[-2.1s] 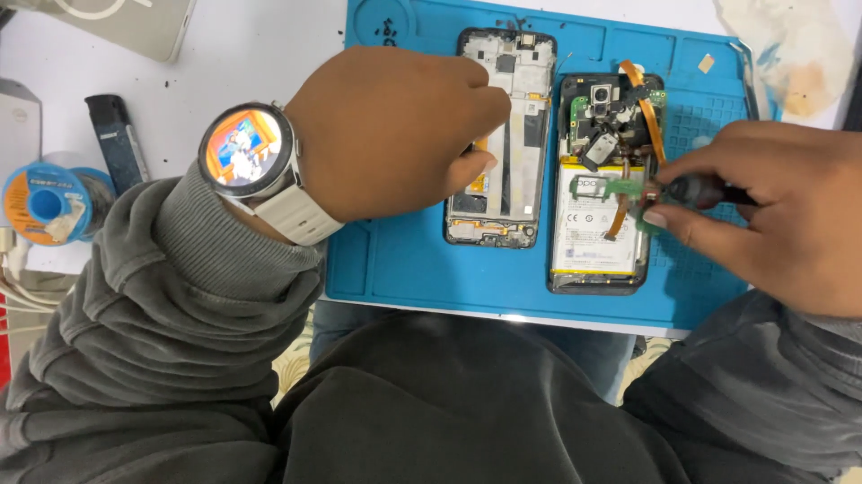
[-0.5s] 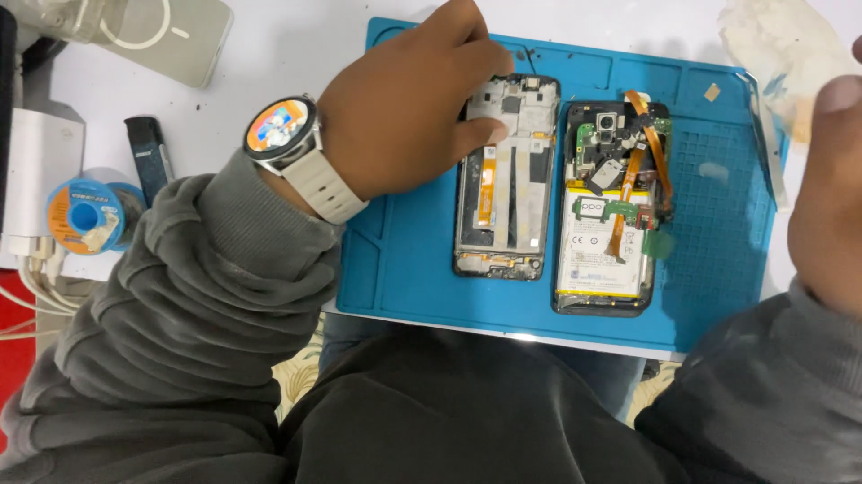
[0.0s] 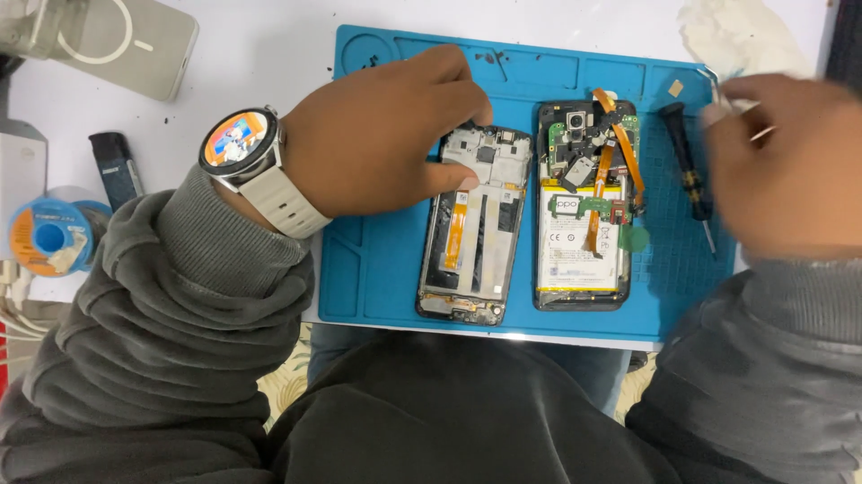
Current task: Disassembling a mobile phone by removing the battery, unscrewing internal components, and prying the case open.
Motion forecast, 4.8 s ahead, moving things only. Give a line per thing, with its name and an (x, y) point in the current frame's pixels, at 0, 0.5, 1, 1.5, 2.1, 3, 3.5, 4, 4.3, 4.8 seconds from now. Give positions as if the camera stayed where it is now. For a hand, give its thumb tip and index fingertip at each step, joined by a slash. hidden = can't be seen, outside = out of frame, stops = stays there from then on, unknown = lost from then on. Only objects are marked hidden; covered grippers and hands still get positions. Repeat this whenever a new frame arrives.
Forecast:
curved metal tweezers: (727, 108) (712, 44) (540, 115) (524, 125) stops
left hand: (470, 176)/(474, 119) (463, 133)/(463, 111) (444, 102)/(443, 109) (461, 111)/(454, 109) (459, 112)/(455, 122) (460, 115)/(454, 124) (460, 114)/(450, 128) (462, 116)/(453, 128) (475, 131)/(476, 114) (491, 121)/(484, 124)
right hand: (713, 108)/(730, 86) (747, 71)/(737, 59) (590, 180)/(586, 133) (589, 188)/(580, 139) (580, 182)/(573, 135) (578, 166)/(568, 133) (572, 175)/(564, 138) (578, 173)/(566, 137) stops

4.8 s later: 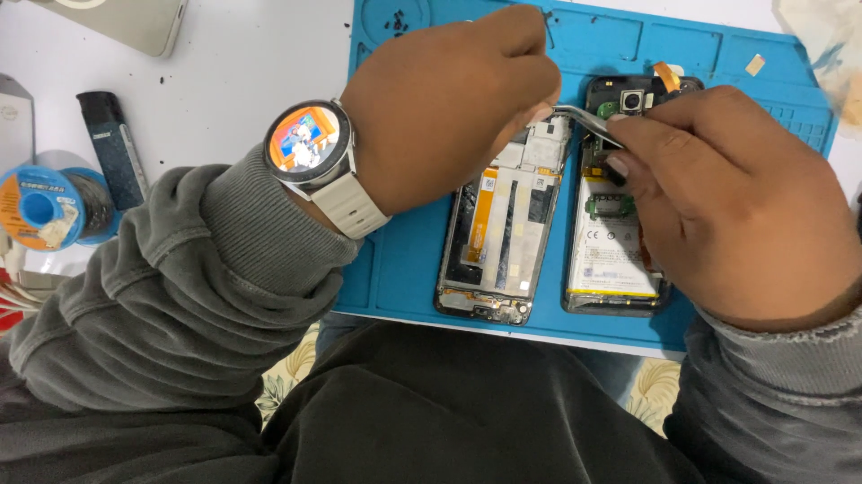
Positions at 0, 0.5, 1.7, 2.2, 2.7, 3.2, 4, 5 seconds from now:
curved metal tweezers: (597, 126) (618, 119) (671, 110) (579, 305) (573, 267) (560, 295) (563, 311) (640, 242)
left hand: (531, 97)/(523, 100) (530, 79)/(529, 82) (586, 128)/(600, 70) (540, 174)/(546, 114) (519, 117)/(524, 73) (513, 128)/(526, 77) (518, 120)/(524, 74) (526, 124)/(535, 80)
right hand: (632, 162)/(623, 116) (647, 158)/(651, 112) (697, 164)/(697, 110) (646, 341)/(598, 298) (639, 326)/(593, 277) (629, 326)/(569, 296) (586, 339)/(567, 300) (644, 285)/(646, 249)

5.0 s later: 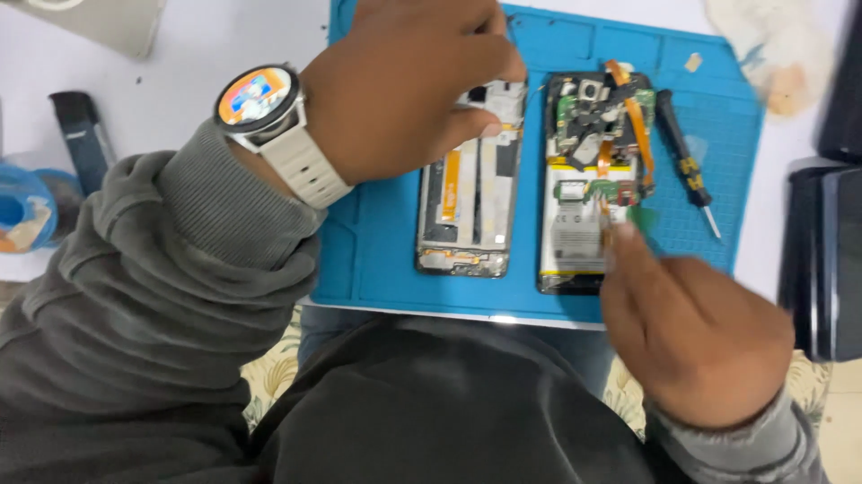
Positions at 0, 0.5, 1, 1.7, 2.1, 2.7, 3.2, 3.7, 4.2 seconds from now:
phone display assembly with silver midframe: (471, 175) (471, 175) (471, 175) (471, 175) (471, 175) (471, 175) (471, 175) (471, 179) (493, 182)
curved metal tweezers: (606, 222) (642, 200) outside outside (672, 76) (601, 237) (624, 220) (643, 220) (688, 291)
small green circuit board with flex cable: (597, 191) (597, 191) (597, 191) (597, 191) (600, 202) (577, 219) (585, 210) stops
left hand: (496, 117)/(502, 75) (489, 120)/(503, 76) (448, 156)/(460, 42) (444, 171)/(454, 56) (423, 208)/(454, 47) (422, 208)/(457, 49) (424, 202)/(455, 48) (453, 179)/(425, 69) (478, 120)/(480, 73)
right hand: (613, 262)/(612, 227) (660, 230)/(655, 200) (780, 2)/outside (744, 28)/outside (666, 122)/(649, 91) (531, 236)/(616, 242) (523, 239)/(641, 234) (541, 241)/(657, 233) (592, 283)/(647, 288)

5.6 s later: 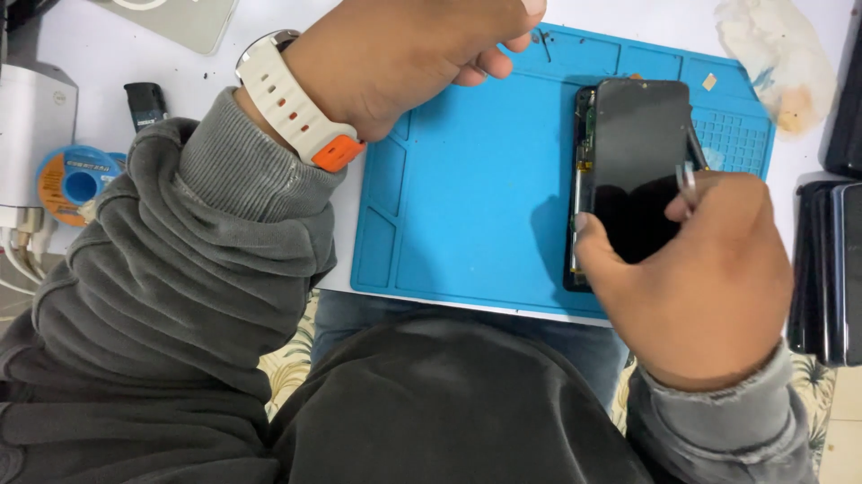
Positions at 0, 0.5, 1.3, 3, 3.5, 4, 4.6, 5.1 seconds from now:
phone display assembly with silver midframe: (640, 175) (630, 176) (603, 170) outside stops
phone back housing holding battery and parts: (583, 186) (580, 180) (556, 170) (496, 6) stops
curved metal tweezers: (688, 186) (640, 181) (625, 164) hidden hidden hidden outside outside
dark blue glossy phone: (846, 273) (846, 273) (846, 273) hidden hidden hidden outside outside
left hand: (523, 16)/(519, 44) outside/(467, 4) outside outside unknown
right hand: (593, 222)/(693, 218) (550, 217)/(658, 213) (566, 212)/(644, 194) unknown

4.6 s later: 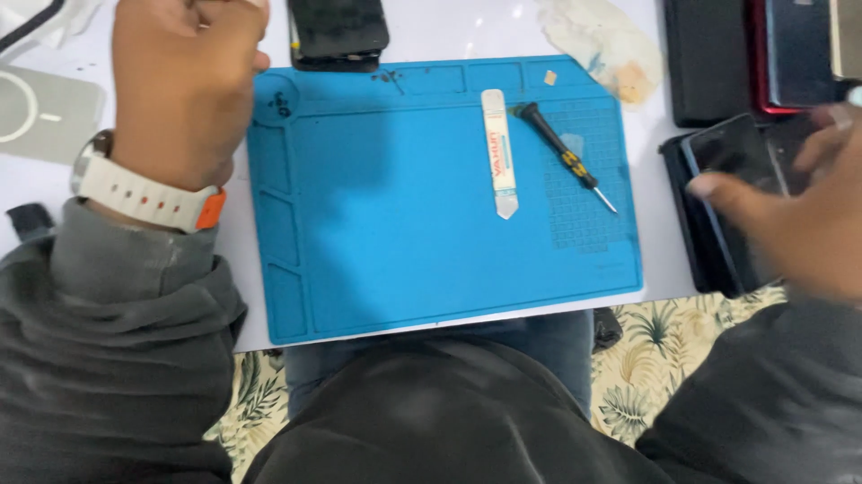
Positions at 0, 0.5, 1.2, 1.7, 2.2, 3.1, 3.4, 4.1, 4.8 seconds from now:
curved metal tweezers: (838, 118) (780, 141) outside outside (697, 2) (542, 65) (534, 68) (493, 86) (493, 86)
black Samsung phone: (708, 56) (708, 56) (708, 56) (677, 25) hidden (376, 168) (387, 160) (430, 147) (397, 84)
dark blue glossy phone: (743, 181) (733, 166) (675, 168) stops
left hand: (245, 15)/(202, 50) (244, 24)/(230, 63) outside/(192, 63) outside/(181, 47) outside/(198, 61) (362, 99)/(372, 105) (372, 90)/(370, 104) (288, 12)/(292, 114) (339, 86)/(327, 110)
right hand: (717, 161)/(811, 154) (694, 182)/(773, 191) (674, 53)/(758, 34) (663, 66)/(747, 24) (606, 99)/(684, 70) (551, 68)/(556, 60) (442, 151)/(449, 52) (433, 174)/(388, 123) (518, 32)/(456, 66)

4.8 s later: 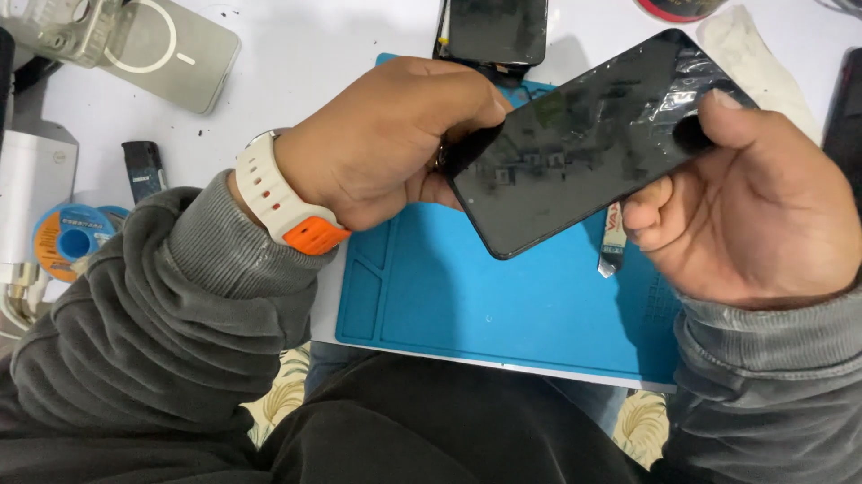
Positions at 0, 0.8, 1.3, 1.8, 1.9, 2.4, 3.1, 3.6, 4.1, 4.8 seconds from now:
black Samsung phone: (593, 145) (573, 162) (601, 87) (613, 80) (611, 79) (626, 79) (611, 87) (511, 136) (503, 129) (508, 127)
left hand: (497, 114)/(479, 137) (562, 126)/(523, 181) (529, 115)/(592, 66) (528, 98)/(575, 105) (531, 94)/(582, 104) (538, 108)/(592, 100) (525, 101)/(548, 109) (511, 62)/(509, 91) (504, 52)/(507, 82) (501, 52)/(493, 78)
right hand: (720, 105)/(620, 116) (679, 118)/(586, 155) (595, 164)/(611, 94) (589, 166)/(627, 83) (592, 166)/(627, 84) (607, 163)/(650, 74) (596, 169)/(641, 86) (553, 228)/(534, 158) (538, 236)/(532, 141) (536, 231)/(536, 143)

